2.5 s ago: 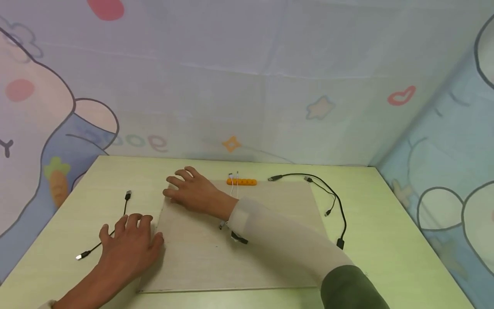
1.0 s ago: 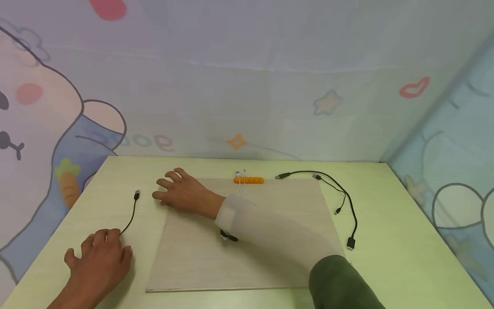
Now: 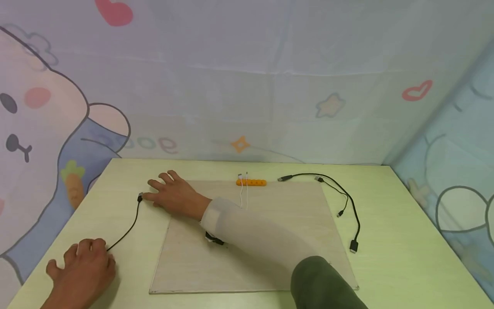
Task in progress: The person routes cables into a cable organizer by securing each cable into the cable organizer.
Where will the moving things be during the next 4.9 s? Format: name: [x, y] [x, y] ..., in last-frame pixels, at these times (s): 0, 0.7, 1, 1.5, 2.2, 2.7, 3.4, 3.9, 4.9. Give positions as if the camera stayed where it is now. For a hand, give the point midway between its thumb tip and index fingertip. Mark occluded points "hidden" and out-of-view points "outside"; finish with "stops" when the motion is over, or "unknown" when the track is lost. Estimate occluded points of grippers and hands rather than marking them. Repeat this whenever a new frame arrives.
short black cable: [127, 232] [127, 233] [128, 231] [135, 233] [133, 230] [140, 226] [155, 224] [166, 222] [191, 216]
left hand: [112, 251] [107, 257] [105, 258] [105, 256] [108, 258] [122, 251] [141, 246] [155, 243] [186, 237]
right hand: [154, 198] [146, 196] [150, 197] [158, 197] [162, 195] [167, 192] [179, 191] [186, 189] [204, 184]

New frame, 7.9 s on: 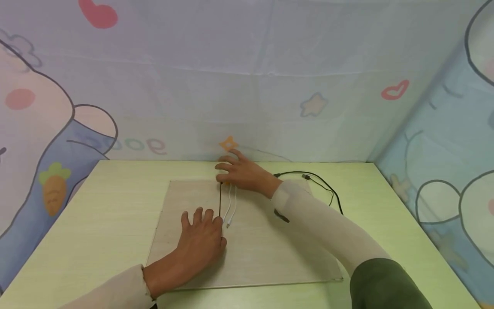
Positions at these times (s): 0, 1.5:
short black cable: [220, 201] [237, 196]
left hand: [219, 228] [234, 224]
right hand: [224, 179] [241, 174]

